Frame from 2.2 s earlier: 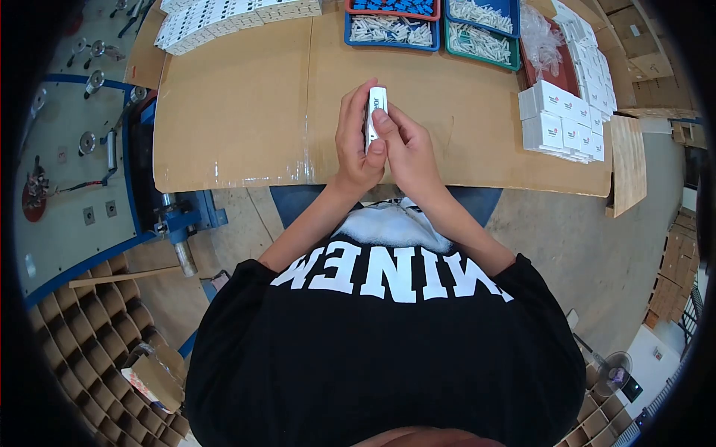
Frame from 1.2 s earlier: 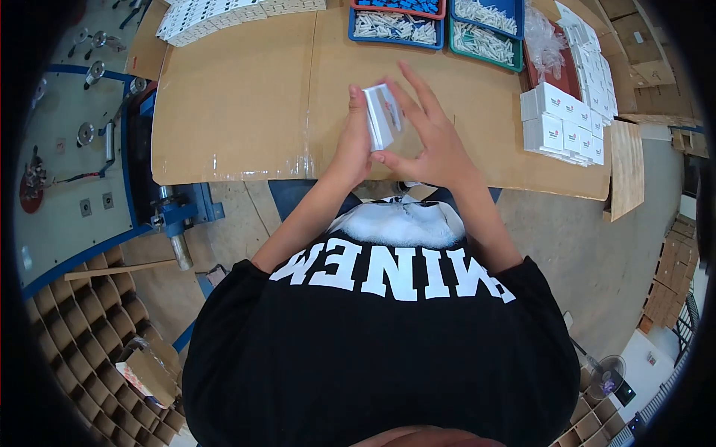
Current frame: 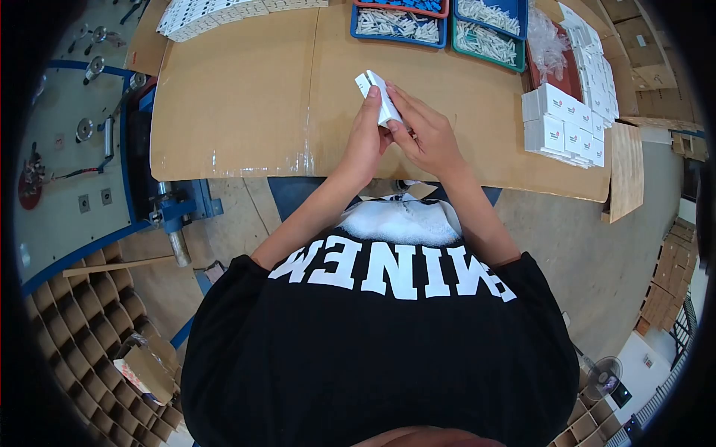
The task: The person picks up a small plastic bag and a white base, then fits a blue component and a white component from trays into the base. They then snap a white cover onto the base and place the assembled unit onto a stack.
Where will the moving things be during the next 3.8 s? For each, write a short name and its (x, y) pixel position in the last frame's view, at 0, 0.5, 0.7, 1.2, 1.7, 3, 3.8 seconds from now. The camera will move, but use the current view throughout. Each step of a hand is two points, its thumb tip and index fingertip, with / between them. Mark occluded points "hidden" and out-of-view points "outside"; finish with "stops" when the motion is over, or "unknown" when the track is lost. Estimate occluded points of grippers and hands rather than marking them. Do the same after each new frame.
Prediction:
white square plastic base: (373, 97) (375, 102) (376, 101) (398, 109) (406, 111) (396, 100) (388, 110)
flat white square cover: (385, 97) (386, 99) (387, 97) (410, 111) (417, 114) (408, 101) (423, 104)
left hand: (368, 89)/(394, 92) (368, 92)/(393, 94) (379, 95)/(387, 84) (412, 145)/(392, 77) (416, 149)/(404, 79) (410, 145)/(380, 65) (398, 128)/(383, 78)
right hand: (390, 124)/(391, 90) (399, 119)/(395, 91) (409, 114)/(398, 88) (411, 104)/(400, 94) (410, 105)/(402, 91) (399, 127)/(410, 80) (429, 101)/(426, 100)

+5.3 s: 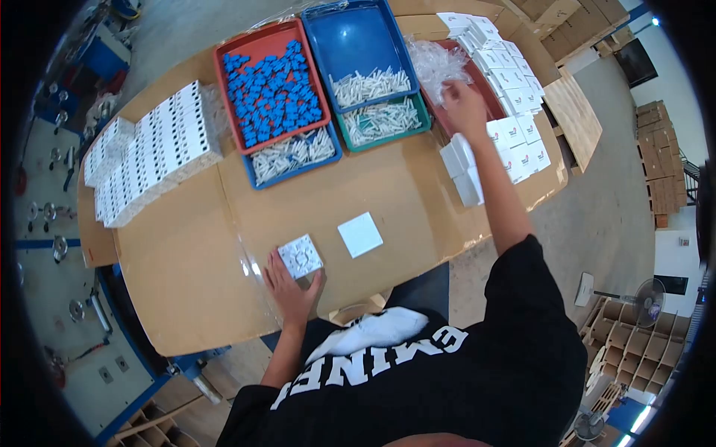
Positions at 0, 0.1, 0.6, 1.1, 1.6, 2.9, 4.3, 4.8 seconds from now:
small clear plastic bag: hidden hidden hidden (459, 39) (399, 157) (344, 367) (342, 350) (340, 336)
left hand: (319, 274)/(276, 252) (318, 272)/(275, 250) (318, 269)/(276, 247) (320, 269)/(276, 247) (298, 283)/(262, 271) (331, 377)/(335, 368) (327, 339)/(332, 332) (347, 349)/(327, 336)
right hand: (446, 91)/(445, 85) (461, 69)/(460, 64) (461, 50)/(467, 53) (462, 38)/(467, 39) (416, 155)/(412, 152) (358, 362)/(356, 356) (348, 346)/(342, 342) (356, 330)/(356, 326)

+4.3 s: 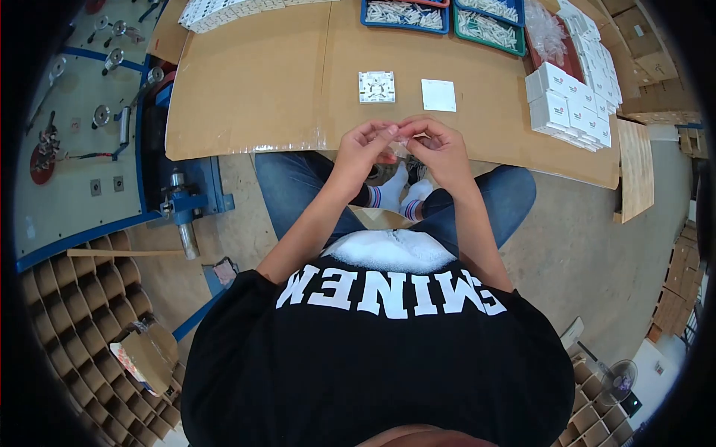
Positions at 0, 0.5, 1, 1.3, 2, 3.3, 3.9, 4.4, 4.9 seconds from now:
small clear plastic bag: (395, 148) (400, 133) (397, 133) (408, 138) (390, 123) (391, 127) (386, 132) (382, 136) (384, 130)
small white plastic peg: hidden hidden hidden hidden hidden (398, 112) (383, 134) stops
left hand: (387, 125)/(392, 129) (411, 128)/(397, 108) (415, 142)/(409, 122) (412, 141)/(410, 133) (389, 107)/(402, 122) (388, 109)/(405, 126) (388, 113)/(400, 126) (386, 118)/(401, 123) (387, 110)/(397, 126)
right hand: (406, 140)/(403, 130) (421, 132)/(422, 129) (425, 129)/(413, 131) (427, 123)/(411, 131) (489, 9)/(491, 11) (406, 107)/(405, 104) (395, 122)/(390, 126) (383, 121)/(386, 130) (391, 120)/(390, 122)

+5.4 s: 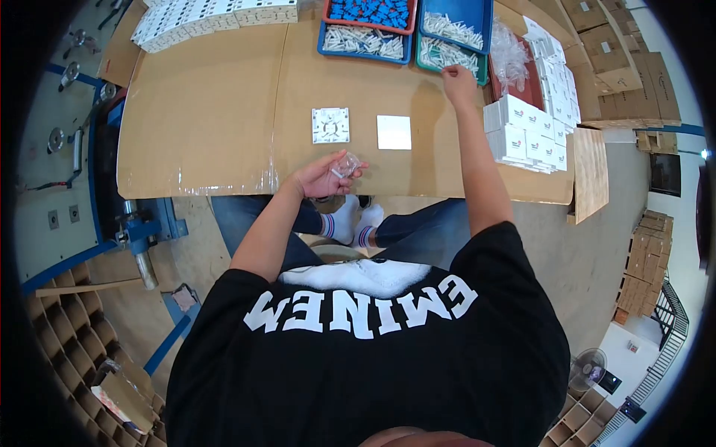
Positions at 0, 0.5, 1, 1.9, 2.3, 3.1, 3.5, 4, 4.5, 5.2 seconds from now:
small clear plastic bag: (345, 167) (345, 166) (345, 168) (344, 181) (340, 181) (341, 182) (346, 171) stops
small white plastic peg: hidden hidden (396, 124) (346, 180) hidden hidden hidden hidden hidden hidden
small white plastic peg: hidden hidden hidden hidden hidden hidden hidden hidden (399, 58) (354, 160)
left hand: (344, 148)/(367, 167) (346, 149)/(367, 167) (346, 152)/(366, 166) (342, 163)/(357, 171) (342, 164)/(358, 169) (343, 162)/(353, 171) (344, 154)/(365, 167) (346, 153)/(366, 164) (344, 153)/(366, 164) (344, 158)/(363, 169)
right hand: (440, 70)/(441, 69) (449, 65)/(454, 69) (404, 124)/(401, 124) (350, 165)/(349, 168) (341, 167)/(339, 161) (344, 178)/(340, 176) (369, 113)/(367, 110) (394, 48)/(393, 43) (395, 59)/(395, 58) (361, 161)/(361, 156)

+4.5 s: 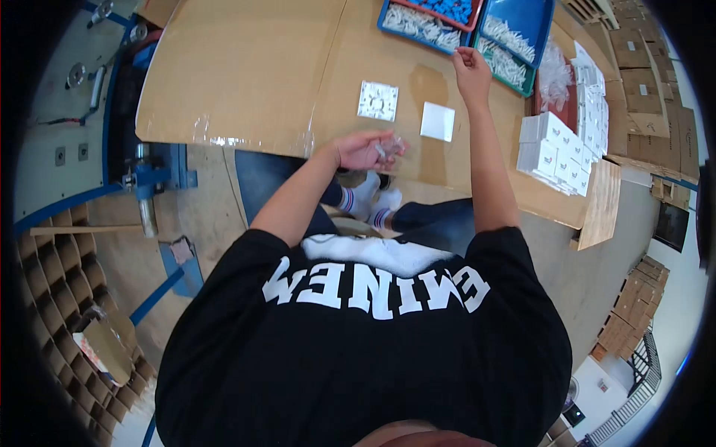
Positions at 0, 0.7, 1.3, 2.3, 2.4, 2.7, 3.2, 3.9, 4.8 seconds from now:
small white plastic peg: (460, 53) (399, 140) (388, 153) hidden hidden hidden hidden hidden hidden
right hand: (456, 52)/(455, 51) (407, 142)/(407, 138) (400, 151)/(396, 147) (393, 145)/(385, 141) (398, 139)/(389, 139) (420, 124)/(409, 124) (505, 59)/(506, 58) (501, 36)/(506, 37) (420, 133)/(420, 128)

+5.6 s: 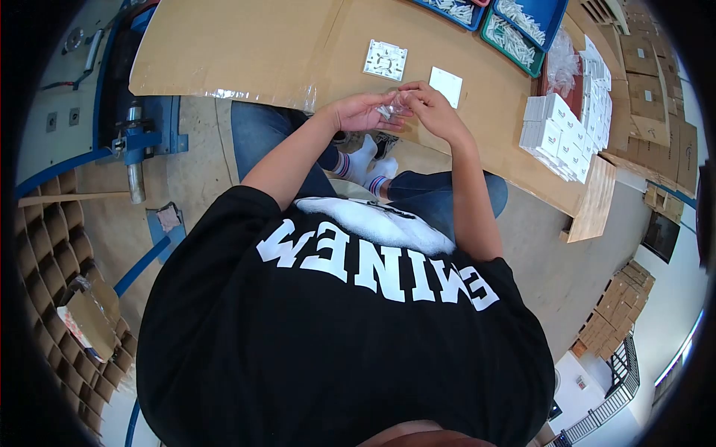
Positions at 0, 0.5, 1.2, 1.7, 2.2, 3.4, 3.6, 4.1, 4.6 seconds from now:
small clear plastic bag: (392, 108) (393, 106) (397, 102) (396, 102) (397, 101) (419, 94) stops
left hand: (392, 92)/(407, 104) (392, 89)/(412, 103) (398, 87)/(416, 102) (396, 88)/(414, 104) (395, 88)/(412, 101) (415, 82)/(415, 82) (412, 78)/(415, 77) stops
right hand: (404, 100)/(400, 99) (442, 41)/(439, 45) outside (440, 44)/(439, 43) (416, 95)/(415, 91) (434, 98)/(442, 77) (438, 92)/(444, 75) (434, 89)/(432, 85) (433, 87)/(432, 83)

